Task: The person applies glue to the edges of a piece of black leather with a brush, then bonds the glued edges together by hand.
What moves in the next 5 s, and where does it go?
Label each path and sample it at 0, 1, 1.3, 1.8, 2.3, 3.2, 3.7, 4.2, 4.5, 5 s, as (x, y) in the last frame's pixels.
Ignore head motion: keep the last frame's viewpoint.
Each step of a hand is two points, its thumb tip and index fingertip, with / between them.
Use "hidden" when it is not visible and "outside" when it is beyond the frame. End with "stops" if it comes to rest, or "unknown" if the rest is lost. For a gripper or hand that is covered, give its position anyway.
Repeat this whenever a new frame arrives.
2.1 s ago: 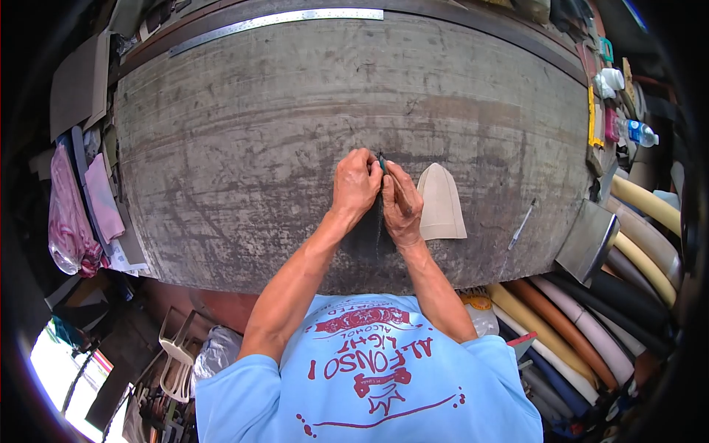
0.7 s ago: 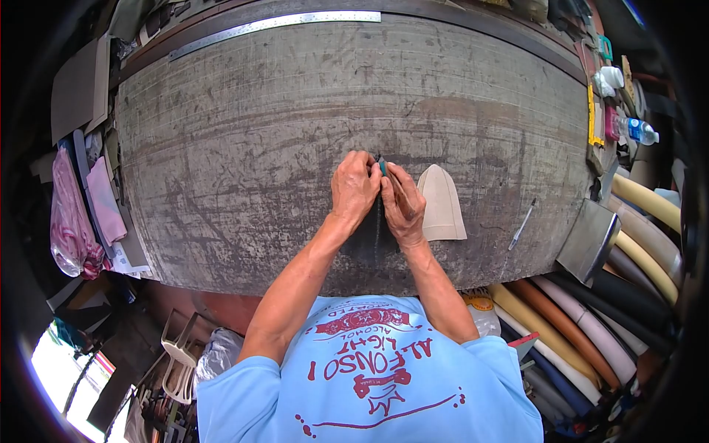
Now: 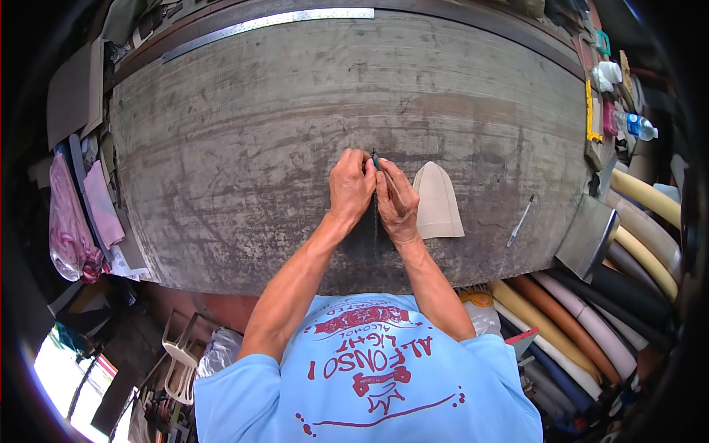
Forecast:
black leather piece: (370, 221) (371, 221) (370, 222) (372, 221) (370, 219) (371, 219) (374, 215) (364, 262) (359, 290) (362, 286)
wooden-handled tool with teal band: (389, 182) (389, 182) (389, 181) (396, 181) (396, 179) (392, 176) (433, 172) (393, 218) (407, 244) (407, 235)
left hand: (372, 161)/(366, 161) (371, 161)/(365, 162) (370, 161)/(366, 161) (371, 162)/(365, 159) (368, 156)/(363, 156) (371, 158)/(366, 159) (364, 157)/(360, 156) (355, 213)/(350, 208) (350, 228)/(348, 224) (356, 247)/(347, 230)
right hand: (380, 176)/(383, 165) (381, 178)/(382, 163) (379, 176)/(382, 166) (387, 174)/(390, 159) (385, 173)/(388, 158) (380, 173)/(381, 157) (414, 158)/(406, 154) (373, 218)/(376, 207) (376, 255)/(372, 250) (375, 239)/(376, 233)

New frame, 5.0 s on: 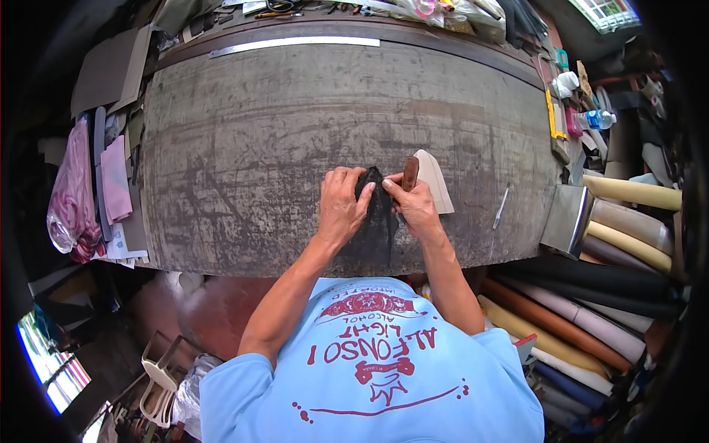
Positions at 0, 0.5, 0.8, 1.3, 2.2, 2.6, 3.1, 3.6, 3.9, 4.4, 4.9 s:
black leather piece: (373, 226) (370, 216) (366, 209) (367, 211) (371, 215) stops
wooden-handled tool with teal band: (409, 179) (407, 172) (406, 168) (400, 167) (399, 172) (391, 169) (413, 159) (398, 166) (398, 172) stops
left hand: (370, 186)/(364, 172) (371, 168)/(367, 167) (368, 162)/(367, 165) (368, 164)/(364, 165) (378, 173)/(363, 176) (371, 166)/(361, 159) (374, 162)/(366, 155) (378, 163)/(369, 156) (376, 162)/(368, 157) (377, 162)/(371, 160) (368, 162)/(365, 162)
right hand: (384, 181)/(384, 182) (384, 171)/(383, 173) (385, 167)/(383, 170) (379, 170)/(377, 170) (382, 174)/(380, 173) (387, 167)/(385, 165) (402, 149)/(396, 152) (390, 162)/(390, 149) (390, 168)/(390, 156) stops

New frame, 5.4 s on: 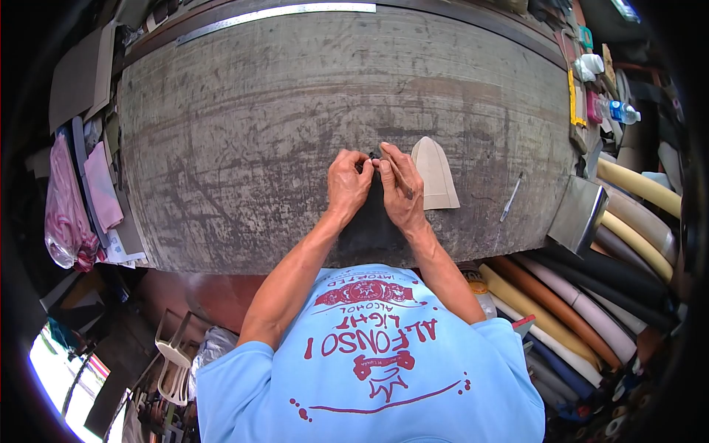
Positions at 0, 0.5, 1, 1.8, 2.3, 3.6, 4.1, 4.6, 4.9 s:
left hand: (370, 160)/(366, 161) (368, 160)/(363, 161) (368, 160)/(364, 162) (366, 160)/(362, 161) (369, 155)/(366, 150) (366, 156)/(364, 153) (364, 155)/(360, 155) (360, 148)/(355, 150) (360, 148)/(354, 151)
right hand: (382, 163)/(385, 146) (388, 171)/(385, 158) (384, 173)/(385, 161) (376, 173)/(379, 159) (380, 171)/(381, 157) (381, 167)/(383, 154) (380, 169)/(382, 155) (378, 164)/(379, 149) (377, 162)/(378, 149)

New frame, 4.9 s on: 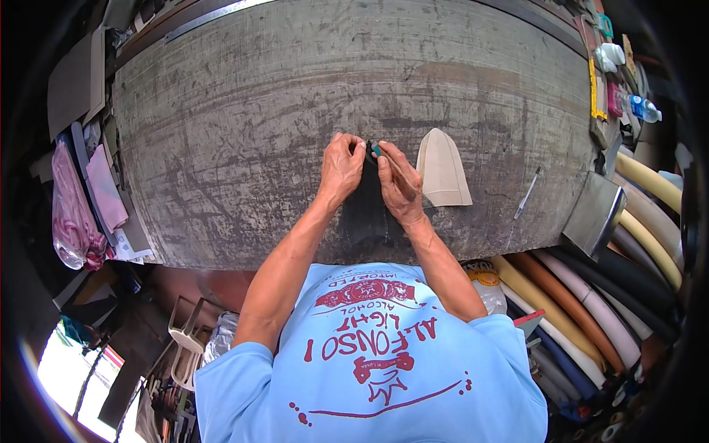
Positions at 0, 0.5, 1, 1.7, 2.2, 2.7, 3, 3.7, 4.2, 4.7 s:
black leather piece: (366, 210) (370, 210) (370, 240) (380, 240) (379, 226) (377, 223) (378, 224) (375, 221) stops
wooden-handled tool with teal band: (394, 169) (421, 168) (384, 188) (409, 184) (411, 189) (414, 183) (411, 172) (405, 183) stops
left hand: (363, 142)/(357, 144) (358, 148)/(356, 152) (366, 182)/(361, 176) (374, 188)/(371, 180) (376, 169)/(373, 164) (375, 164)/(372, 161) (377, 165)/(374, 161) (375, 160)/(369, 158) (376, 162)/(369, 160) (372, 158)/(367, 159)
right hand: (380, 159)/(382, 144) (408, 158)/(405, 143) (378, 183)/(384, 179) (400, 179)/(399, 181) (405, 180)/(398, 164) (403, 174)/(399, 162) (405, 162)/(392, 153) (396, 175)/(394, 165) (390, 175)/(390, 163) (390, 177)/(388, 164)

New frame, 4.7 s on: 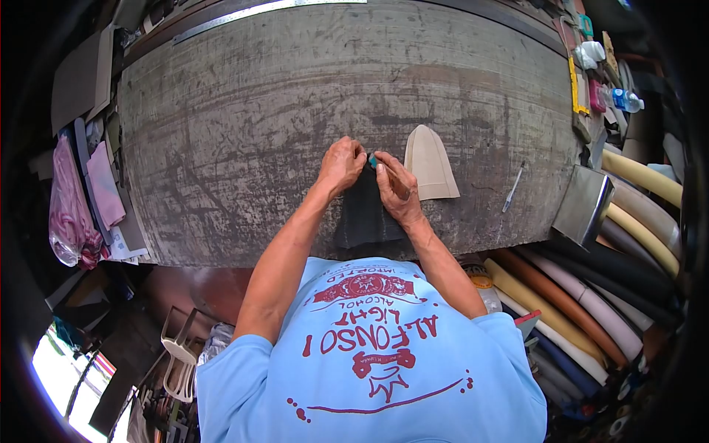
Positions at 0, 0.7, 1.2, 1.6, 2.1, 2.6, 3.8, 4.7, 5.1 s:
wooden-handled tool with teal band: (391, 177) (390, 176) (391, 175) (388, 177) (386, 174) (391, 174) (392, 171) (415, 169) (402, 164)
right hand: (379, 167)/(377, 156) (379, 169)/(378, 158) (379, 167)/(378, 155) (377, 168)/(376, 156) (377, 166)/(376, 154) (381, 166)/(377, 154) (380, 164)/(378, 151) (414, 156)/(399, 152) (394, 168)/(391, 163)

